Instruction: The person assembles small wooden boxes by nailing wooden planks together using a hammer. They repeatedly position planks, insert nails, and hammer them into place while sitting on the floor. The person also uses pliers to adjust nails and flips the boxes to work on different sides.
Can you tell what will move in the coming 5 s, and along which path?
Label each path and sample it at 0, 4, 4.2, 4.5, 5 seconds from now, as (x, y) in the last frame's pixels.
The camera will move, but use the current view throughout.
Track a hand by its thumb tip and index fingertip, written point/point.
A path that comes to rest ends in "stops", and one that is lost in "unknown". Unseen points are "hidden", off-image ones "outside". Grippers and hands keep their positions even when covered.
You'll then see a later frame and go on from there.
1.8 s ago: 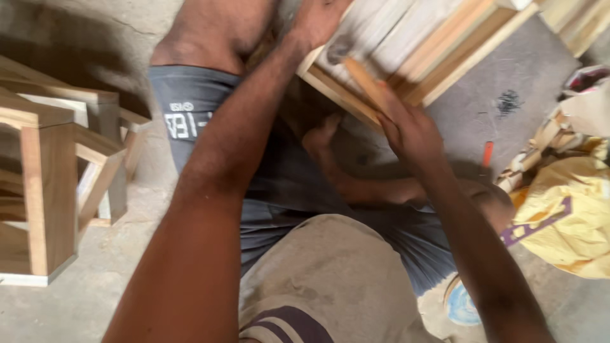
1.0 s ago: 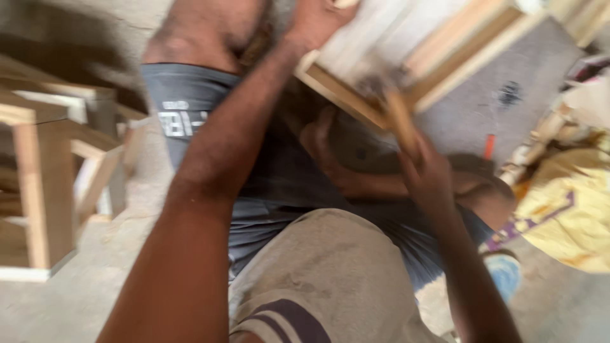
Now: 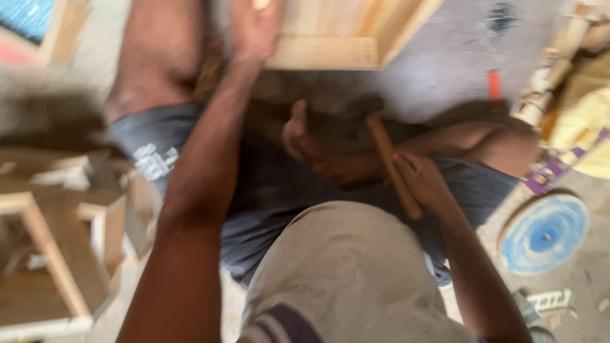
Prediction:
wooden box with plank bottom: (338, 21) hidden hidden hidden outside
wooden-handled hammer: (389, 157) (316, 58) (311, 59) (327, 42) (345, 70)
right hand: (397, 154)/(395, 149) (325, 92)/(332, 67) (320, 87)/(327, 62) (323, 76)/(334, 46) (350, 108)/(355, 81)

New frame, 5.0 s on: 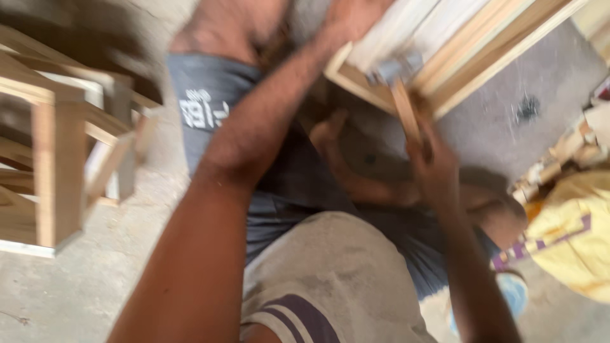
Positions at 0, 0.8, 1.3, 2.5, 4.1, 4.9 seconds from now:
wooden box with plank bottom: (443, 33) (394, 19) (394, 19) (394, 19) (388, 28) (459, 41)
wooden-handled hammer: (407, 112) (385, 208) (385, 218) (385, 218) (385, 218) (424, 127)
open wooden frame: (27, 162) (27, 162) outside (83, 262) (565, 149) outside
left hand: (386, 1)/outside outside outside (135, 118)/(170, 78) (351, 25)/outside (395, 1)/outside
right hand: (407, 150)/(420, 127) (383, 215)/(387, 200) (372, 173)/(380, 144) (122, 208)/(125, 172) (521, 190)/(540, 199) (411, 170)/(423, 147)

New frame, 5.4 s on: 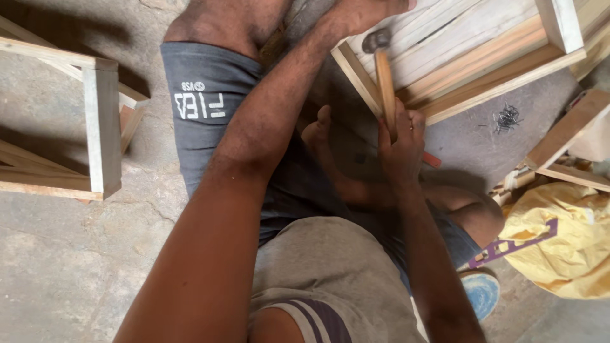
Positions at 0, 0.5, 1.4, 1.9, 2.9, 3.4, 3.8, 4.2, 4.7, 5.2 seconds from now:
wooden box with plank bottom: (457, 43) (443, 53) (401, 40) (393, 47) (389, 51) (394, 55) (388, 50) (384, 54) stops
wooden-handled hammer: (386, 88) (390, 113) (423, 127) (415, 116) (413, 123) (433, 137) (415, 131) (397, 121) (406, 127) (408, 122)
left hand: (409, 5)/(395, 10) (396, 5)/outside (382, 84)/(329, 27) (386, 89)/(328, 37) (388, 88)/(333, 38) (387, 87)/(331, 38) (384, 85)/(327, 38) stops
right hand: (379, 126)/(394, 103) (377, 147)/(395, 132) (401, 154)/(420, 135) (397, 147)/(421, 126) (401, 150)/(428, 131) (414, 155)/(442, 144) (407, 159)/(421, 151) (391, 152)/(404, 141) (400, 151)/(416, 138) (404, 148)/(419, 137)

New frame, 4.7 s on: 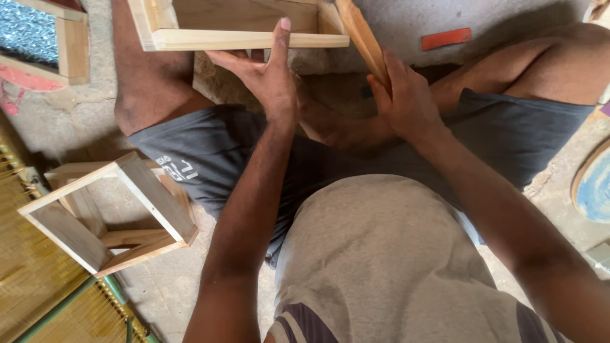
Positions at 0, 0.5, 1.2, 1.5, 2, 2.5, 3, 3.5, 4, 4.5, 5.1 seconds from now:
wooden box with plank bottom: (243, 13) (240, 14) (239, 12) (243, 15) (356, 17) (371, 26) (339, 22) (289, 30) (289, 21) (263, 29) (263, 15)
wooden-handled hammer: (362, 38) (365, 27) (358, 34) (376, 38) (453, 112) (432, 150) (400, 156) stops
green-handled pliers: hidden hidden hidden hidden hidden hidden (572, 261) (582, 244) (592, 226) (603, 209) outside
left hand: (282, 31)/(204, 32) (281, 26)/(201, 31) (277, 28)/(202, 31) (283, 33)/(212, 31) (320, 95)/(339, 80) (319, 98)/(356, 82) (279, 81)/(318, 31) outside outside outside outside
right hand: (366, 74)/(377, 44) (373, 65)/(384, 39) (366, 71)/(379, 39) (378, 76)/(388, 52) (442, 131)/(436, 138) (427, 155)/(446, 130) (492, 174)/(513, 158) (449, 243)/(463, 225) (452, 235)/(455, 229) (541, 202)/(544, 197) (402, 9)/(389, 15)

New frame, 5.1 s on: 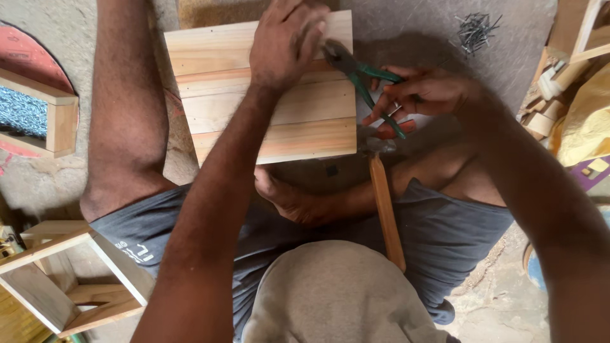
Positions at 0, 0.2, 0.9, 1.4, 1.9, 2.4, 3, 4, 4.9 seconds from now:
wooden box with plank bottom: (265, 91) (265, 87) (267, 88) (271, 92) (273, 94) (270, 83) (293, 85) (293, 66) (276, 57)
wooden-handled hammer: (385, 205) (385, 205) (385, 205) (385, 205) (396, 203) (399, 59) (399, 205) (394, 190) (527, 292)
green-handled pliers: (364, 81) (368, 76) (359, 73) (454, 229) (507, 316) stops
left hand: (322, 28)/(320, 14) (333, 43)/(328, 31) (314, 20)/(309, 1) (344, 74)/(338, 28) (339, 153)/(314, 85) (337, 148)/(315, 82) (272, 111)/(230, 74) (232, 51)/(211, 20) (215, 94)/(169, 58)
right hand: (387, 88)/(376, 91) (391, 77)/(379, 84) (384, 68)/(372, 72) (536, 238)/(527, 234) (380, 203)/(383, 164) (389, 94)/(410, 80) (397, 138)/(413, 123) (376, 191)/(399, 159) (479, 199)/(556, 121)

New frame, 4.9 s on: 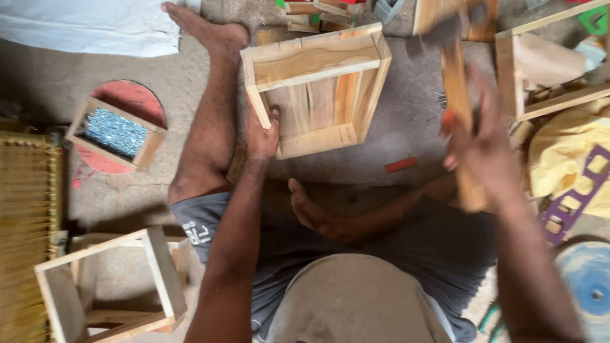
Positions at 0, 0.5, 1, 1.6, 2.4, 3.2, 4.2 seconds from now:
wooden box with plank bottom: (316, 93) (340, 85) (350, 115) (318, 105) (314, 114) (132, 88) (54, 69)
wooden-handled hammer: (457, 100) (412, 215) (412, 215) (456, 170) (392, 202) (387, 194) (406, 196)
open wooden frame: (110, 286) (110, 286) (110, 286) (110, 286) (110, 286) (110, 286) (135, 295)
left hand: (274, 114)/(253, 89) (361, 75)/(370, 67) (308, 121)/(279, 92) (282, 119)/(258, 92) (280, 118)/(258, 93) (169, 127)/(130, 121) (119, 229)/(67, 253)
right hand: (444, 127)/(466, 75) (413, 140)/(448, 106) (382, 144)/(392, 127) (448, 167)/(471, 137) (385, 197)/(392, 181) (372, 184)/(379, 161) (379, 178)/(373, 164)

